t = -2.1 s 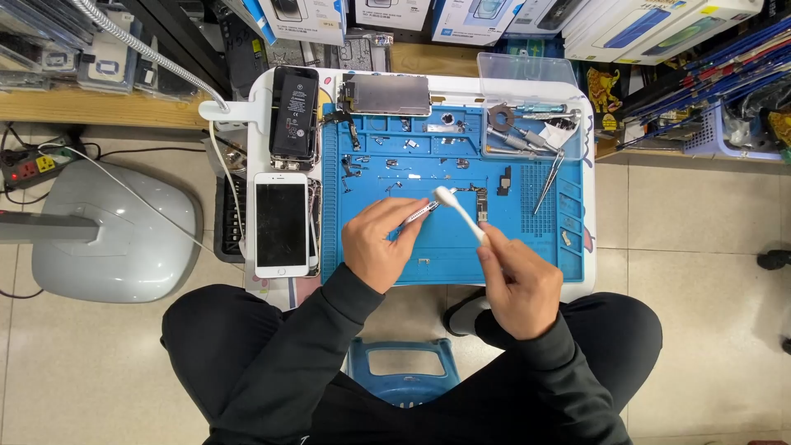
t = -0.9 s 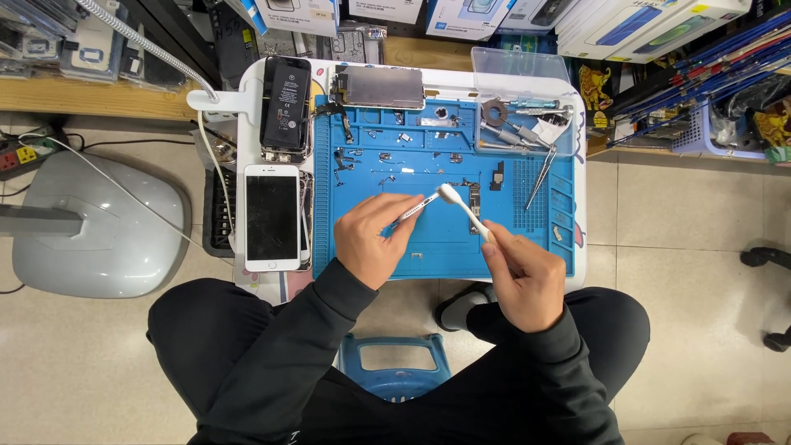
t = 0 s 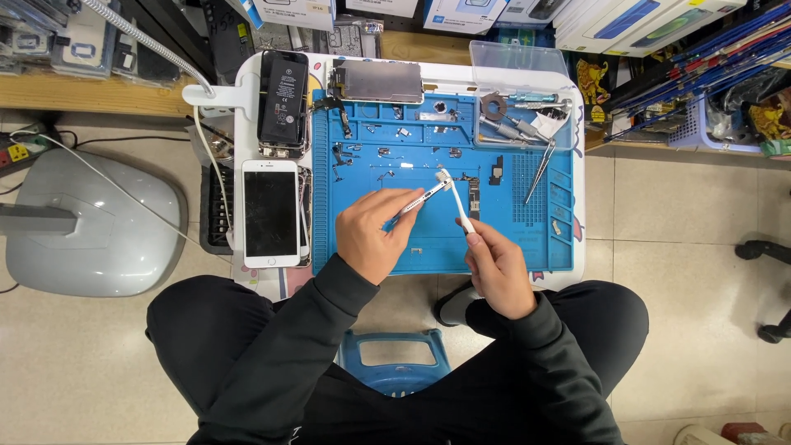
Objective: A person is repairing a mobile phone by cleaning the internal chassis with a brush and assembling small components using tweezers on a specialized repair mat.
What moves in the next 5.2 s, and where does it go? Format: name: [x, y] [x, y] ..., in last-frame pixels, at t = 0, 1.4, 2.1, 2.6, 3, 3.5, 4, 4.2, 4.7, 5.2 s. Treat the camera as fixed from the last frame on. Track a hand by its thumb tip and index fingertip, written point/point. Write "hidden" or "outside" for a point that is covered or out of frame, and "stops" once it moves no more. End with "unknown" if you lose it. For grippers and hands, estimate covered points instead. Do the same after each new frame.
silver phone chassis: [414, 204] [258, 178] [266, 180] [265, 180] [270, 178] [298, 186] [422, 207] [441, 205] [419, 218] [420, 212]
pink and white toothbrush: [466, 222] [318, 167] [316, 141] stops
left hand: [415, 202]/[424, 191] [207, 136]/[170, 121] [216, 137]/[183, 118] [214, 137]/[182, 117] [222, 135]/[193, 120] [255, 139]/[224, 112] [409, 191]/[393, 157] [425, 205]/[420, 188] [402, 196]/[407, 186] [405, 199]/[405, 175]
right hand: [474, 235]/[456, 221] [330, 180]/[322, 160] [301, 153]/[310, 133] [339, 109]/[344, 109] [357, 97]/[355, 102] [369, 102]/[373, 104] [445, 194]/[440, 196] [465, 203]/[467, 193] [466, 202]/[466, 186] [470, 197]/[469, 190]

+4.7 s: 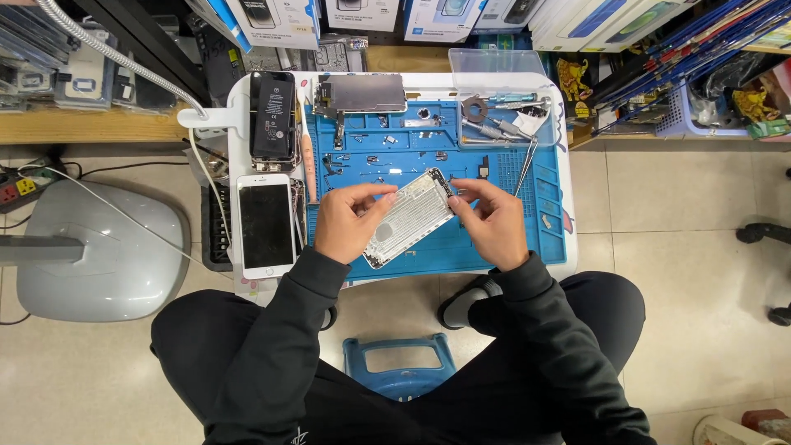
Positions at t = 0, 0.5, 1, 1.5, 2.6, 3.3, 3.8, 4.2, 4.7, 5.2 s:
silver phone chassis: [409, 219] [408, 212] [410, 202] [406, 193] [399, 210] stops
curved metal tweezers: [526, 166] [526, 166] [526, 166] [526, 166] [526, 166] [526, 166] [524, 170] [527, 176] [442, 212] [441, 208]
left hand: [391, 199]/[395, 188] [391, 200]/[391, 178] [395, 208]/[384, 168] [361, 185]/[364, 171] [372, 236]/[359, 191] [381, 234]/[372, 193] [404, 232]/[405, 208] [402, 232]/[401, 209] [422, 217]/[414, 195] [410, 210]/[411, 202]
right hand: [453, 200]/[452, 185] [457, 195]/[456, 189] [450, 196]/[450, 184] [449, 197]/[453, 188] [446, 213]/[447, 208] [438, 220]/[442, 213] [532, 151]/[545, 159] [528, 156]/[537, 164] [428, 210]/[426, 210] [427, 208]/[426, 205]

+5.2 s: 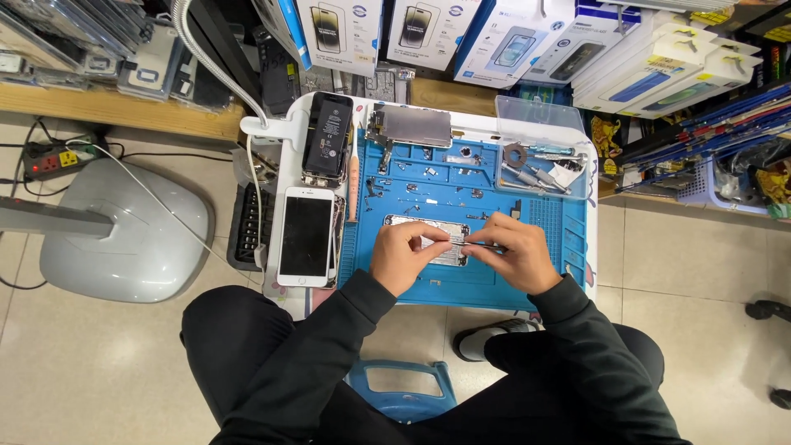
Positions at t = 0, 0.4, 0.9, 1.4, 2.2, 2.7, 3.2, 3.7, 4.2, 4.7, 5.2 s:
silver phone chassis: [430, 241] [430, 241] [430, 241] [430, 241] [430, 241] [430, 241] [430, 241] [430, 241] [430, 241] [437, 245] [449, 232]
curved metal tweezers: [475, 245] [483, 244] [482, 199] [415, 169] [445, 200] [473, 245] [484, 248] [492, 244] [508, 235] [515, 235] [518, 236]
left hand: [447, 242]/[449, 236] [453, 243]/[454, 227] [434, 224]/[437, 223] [435, 232]/[429, 236] [422, 210]/[423, 203] [443, 226]/[448, 222] [445, 228]/[453, 225] [448, 228]/[454, 221] [444, 263]/[449, 240] [443, 265]/[452, 240] [443, 234]/[450, 227]
right hand: [466, 245]/[466, 241] [474, 243]/[474, 243] [473, 196]/[474, 196] [418, 173]/[416, 167] [445, 200]/[445, 198] [467, 244]/[465, 239] [478, 243]/[473, 243] [488, 240]/[481, 241] [507, 231]/[501, 233] [507, 231]/[503, 229] [511, 228]/[508, 228]

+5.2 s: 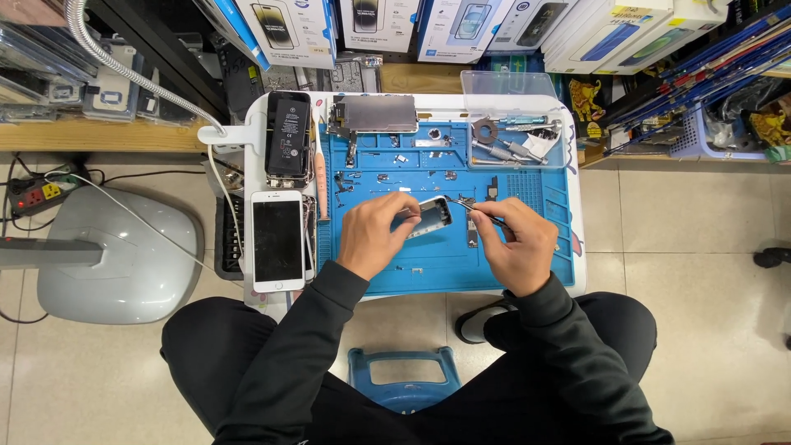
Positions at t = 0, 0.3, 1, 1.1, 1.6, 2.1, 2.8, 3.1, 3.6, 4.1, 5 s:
silver phone chassis: [420, 219] [414, 250] [414, 272] stops
curved metal tweezers: [483, 214] [478, 222] [445, 229] [446, 230] [442, 230] [442, 229] [444, 232] [443, 231] [444, 230] [444, 230] [452, 230]
left hand: [413, 221]/[418, 213] [406, 225]/[391, 212] [417, 230]/[417, 217] [417, 229]/[417, 219] stops
right hand: [475, 207]/[471, 208] [468, 218]/[463, 215] [450, 228]/[447, 231] stops

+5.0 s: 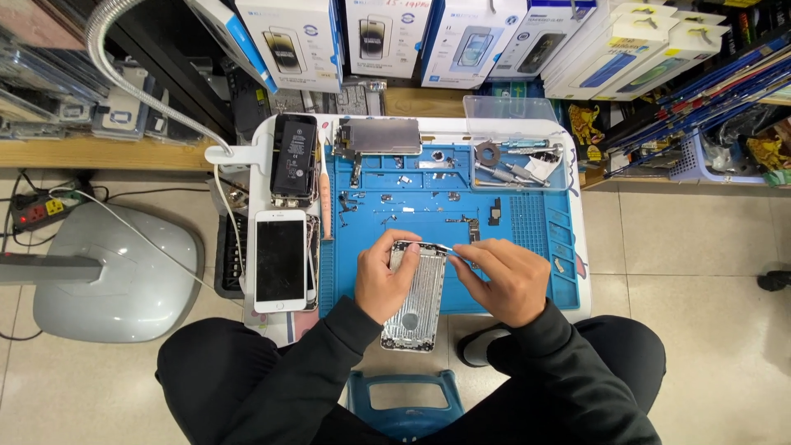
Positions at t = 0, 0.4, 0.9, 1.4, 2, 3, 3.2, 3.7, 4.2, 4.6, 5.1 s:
right hand: [455, 255]/[454, 252] [452, 256]/[451, 252] [453, 255]/[451, 254] [454, 253]/[452, 253] [447, 255]/[446, 254] [447, 253]/[447, 249] [449, 253]/[447, 249] [449, 253]/[447, 251] [452, 247]/[450, 255] [445, 256]/[446, 269] [447, 255]/[444, 249]

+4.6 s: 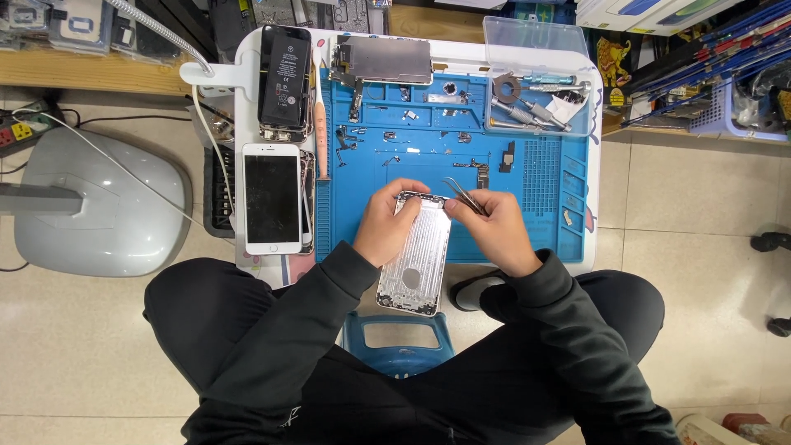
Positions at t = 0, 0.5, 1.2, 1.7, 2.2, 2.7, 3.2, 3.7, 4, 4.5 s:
curved metal tweezers: [468, 199] [463, 199] [459, 199] [457, 201] [459, 200] [460, 199] [454, 205] [454, 207] [454, 207] [478, 211]
right hand: [451, 202]/[452, 215] [456, 200]/[454, 193] [456, 199]/[453, 197] [453, 200]/[450, 196] [455, 199]/[453, 196] [458, 197]/[455, 196] [456, 200]/[451, 200] [453, 204]/[451, 202] [456, 204]/[450, 202] [466, 205]/[460, 204]

